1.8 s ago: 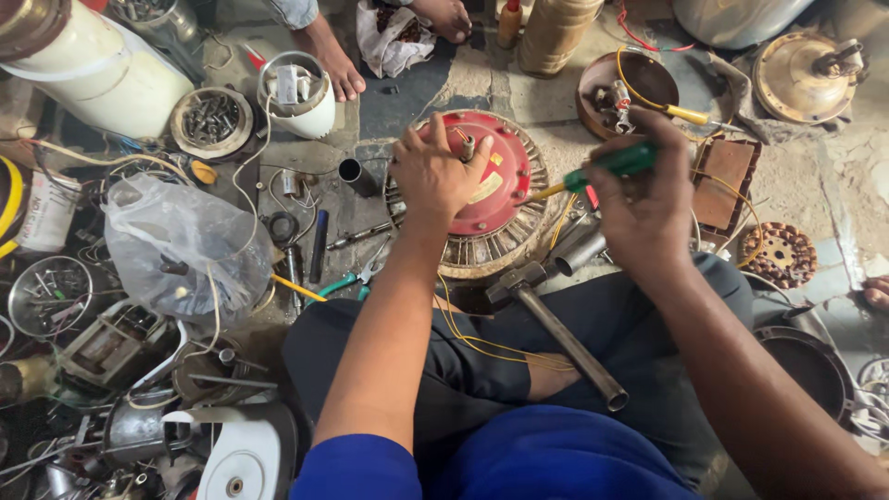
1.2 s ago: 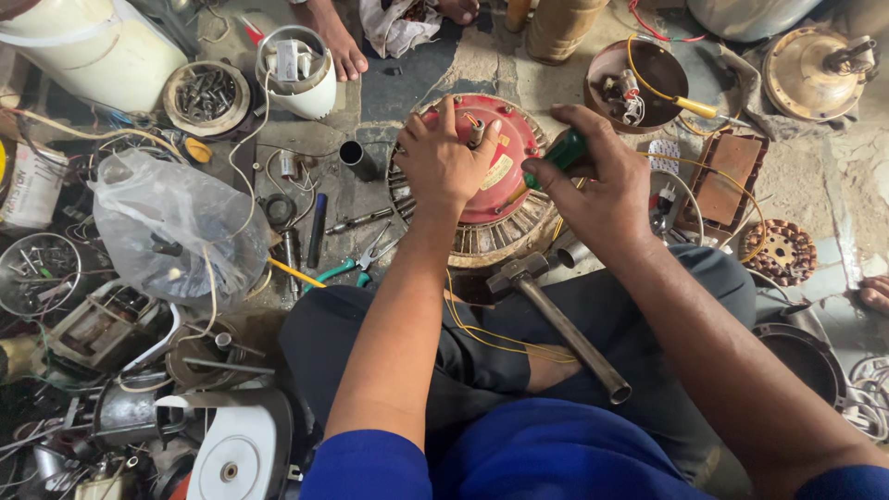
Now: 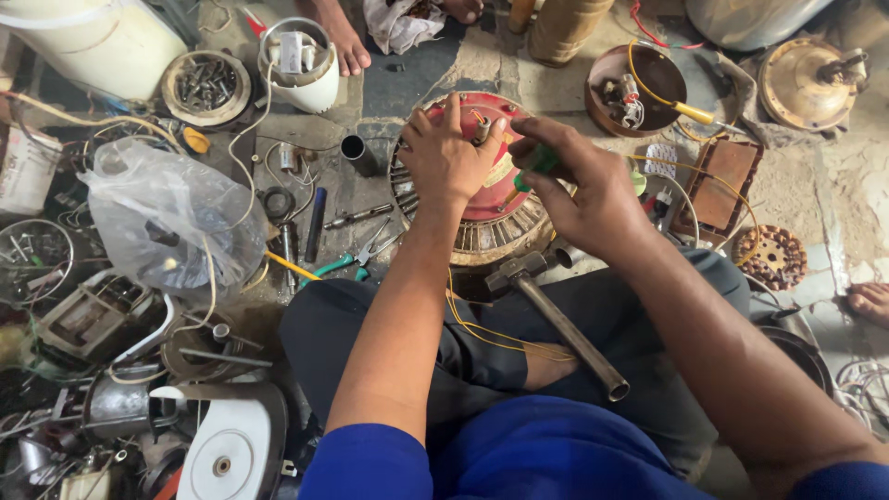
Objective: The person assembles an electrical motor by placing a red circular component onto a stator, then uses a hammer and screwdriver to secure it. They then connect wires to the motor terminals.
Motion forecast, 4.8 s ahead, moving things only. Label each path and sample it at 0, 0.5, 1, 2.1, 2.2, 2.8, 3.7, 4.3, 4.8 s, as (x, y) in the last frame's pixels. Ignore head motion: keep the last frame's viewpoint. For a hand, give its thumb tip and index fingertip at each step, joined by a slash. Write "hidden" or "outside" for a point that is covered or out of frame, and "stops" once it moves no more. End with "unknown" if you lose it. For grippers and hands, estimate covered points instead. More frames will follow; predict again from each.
green-handled screwdriver: (529, 174) (530, 159) (553, 160) (555, 170) (551, 171) (548, 175) (521, 170) (524, 158) (517, 163)
left hand: (503, 125)/(448, 92) (500, 124)/(448, 91) (501, 126)/(448, 93) (485, 132)/(477, 123) (495, 130)/(473, 126) (500, 128)/(474, 125) (502, 130)/(470, 116) (501, 138)/(461, 79) (499, 138)/(462, 81)
right hand: (529, 178)/(525, 122) (514, 179)/(516, 117) (530, 158)/(564, 113) (554, 171)/(573, 111) (550, 177)/(560, 115) (551, 181)/(550, 131) (521, 188)/(522, 131) (507, 176)/(521, 120) (512, 179)/(518, 125)

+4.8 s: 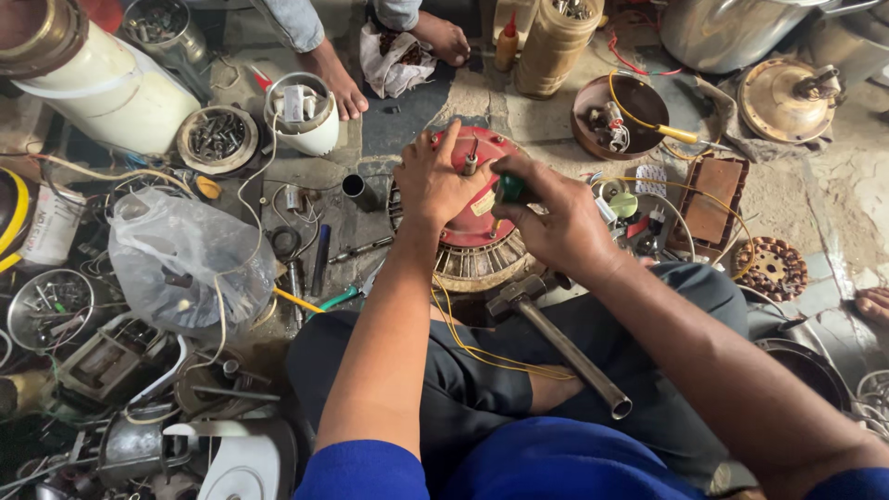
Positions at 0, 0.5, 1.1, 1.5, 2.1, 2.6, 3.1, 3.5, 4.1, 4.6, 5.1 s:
green-handled screwdriver: (506, 194) (518, 204) (513, 204) (521, 213) (523, 208) (522, 217) (521, 215) (551, 209) (652, 240) (653, 219) (637, 188)
left hand: (491, 171)/(453, 120) (498, 168)/(458, 117) (502, 163)/(465, 117) (500, 165)/(464, 114) (495, 165)/(463, 116) (495, 167)/(465, 120) (492, 166)/(462, 121) (496, 167)/(462, 119) (473, 165)/(474, 146) (477, 168)/(429, 158) (471, 196)/(433, 139)
right hand: (502, 209)/(503, 160) (534, 210)/(529, 180) (520, 206)/(544, 187) (555, 209)/(533, 195) (538, 218)/(536, 186) (529, 213)/(543, 198) (539, 222)/(545, 202) (557, 178)/(580, 182) (697, 244)/(673, 246) (683, 219)/(685, 213) (665, 174)/(676, 148)

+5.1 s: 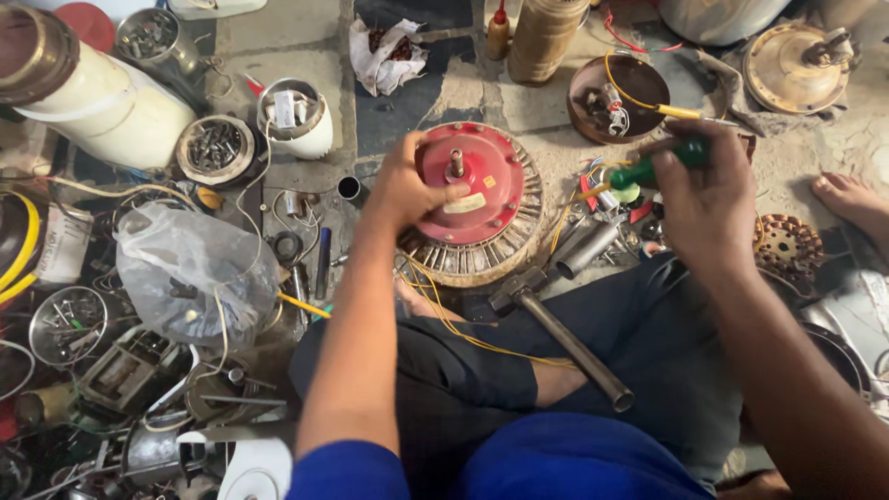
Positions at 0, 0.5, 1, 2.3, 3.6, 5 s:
green-handled screwdriver: (633, 174) (565, 133) (552, 137) (541, 120) (558, 129) (667, 221)
left hand: (466, 191)/(425, 135) (479, 168)/(419, 144) (482, 169)/(420, 142) (481, 165)/(421, 140) (479, 164)/(419, 138) (470, 156)/(446, 153)
right hand: (661, 157)/(672, 130) (581, 120)/(578, 80) (564, 130)/(553, 90) (531, 112)/(549, 70) (530, 120)/(570, 102) (704, 214)/(699, 215)

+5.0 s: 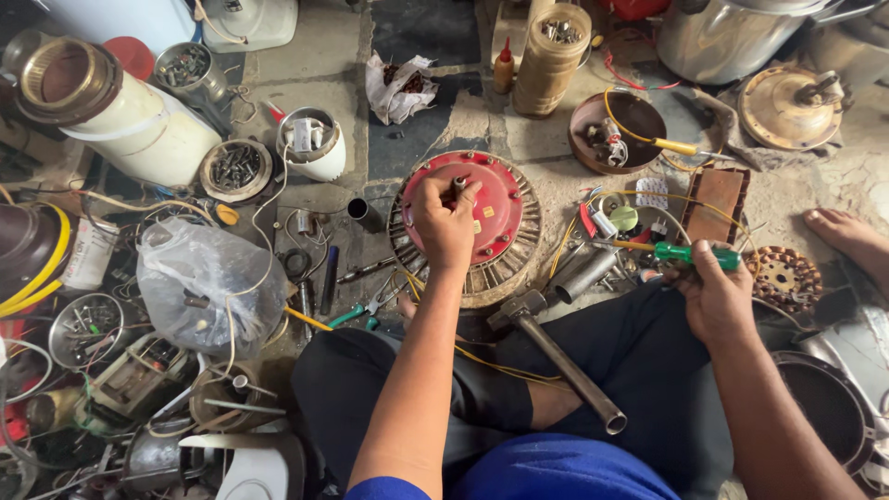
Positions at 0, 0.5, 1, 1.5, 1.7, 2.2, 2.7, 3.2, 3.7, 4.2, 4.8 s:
green-handled screwdriver: (667, 251) (664, 250) (666, 253) (625, 176) (559, 159) (546, 157) (539, 153) (549, 154) (557, 175) (555, 180) (561, 190)
left hand: (475, 184)/(452, 181) (448, 250)/(410, 244) (404, 214)/(398, 203) (464, 194)/(458, 173) (468, 190)/(461, 176) (481, 186)/(460, 183) (482, 187)/(463, 186) (487, 191)/(440, 159) (493, 196)/(459, 153) (492, 193)/(450, 164) (492, 194)/(452, 161)
right hand: (703, 246)/(698, 247) (701, 244)/(699, 246) (701, 247)/(696, 248) (641, 183)/(670, 143) (573, 159)/(585, 108) (554, 155)/(560, 106) (543, 148)/(549, 103) (584, 138)/(544, 135) (565, 175)/(578, 158) (565, 176)/(581, 164) (582, 171)/(593, 159)

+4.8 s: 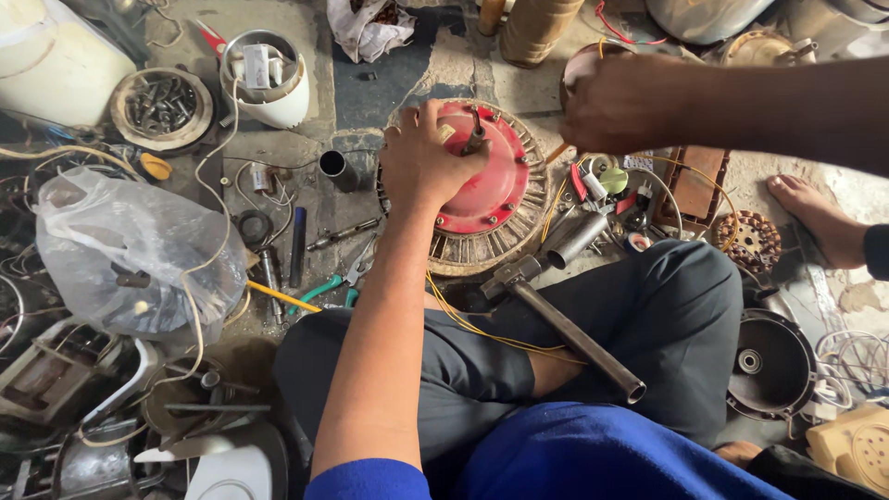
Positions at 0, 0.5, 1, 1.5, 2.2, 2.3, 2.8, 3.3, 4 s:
green-handled screwdriver: (565, 146) (569, 124) (566, 132) (568, 126) (553, 144) (554, 144) (612, 224) (640, 263) (636, 264)
left hand: (486, 149)/(441, 108) (485, 146)/(438, 109) (484, 147)/(438, 109) (489, 151)/(437, 119) (489, 147)/(440, 121) (488, 148)/(439, 123) (486, 140)/(460, 122) (463, 137)/(470, 113) (477, 151)/(449, 97)
right hand: (591, 126)/(603, 113) (604, 98)/(602, 82) (601, 113)/(598, 100) (585, 133)/(594, 114) (593, 138)/(578, 134) (594, 144)/(573, 139) (613, 226)/(611, 213) (654, 252)/(634, 238) (650, 257)/(630, 240)

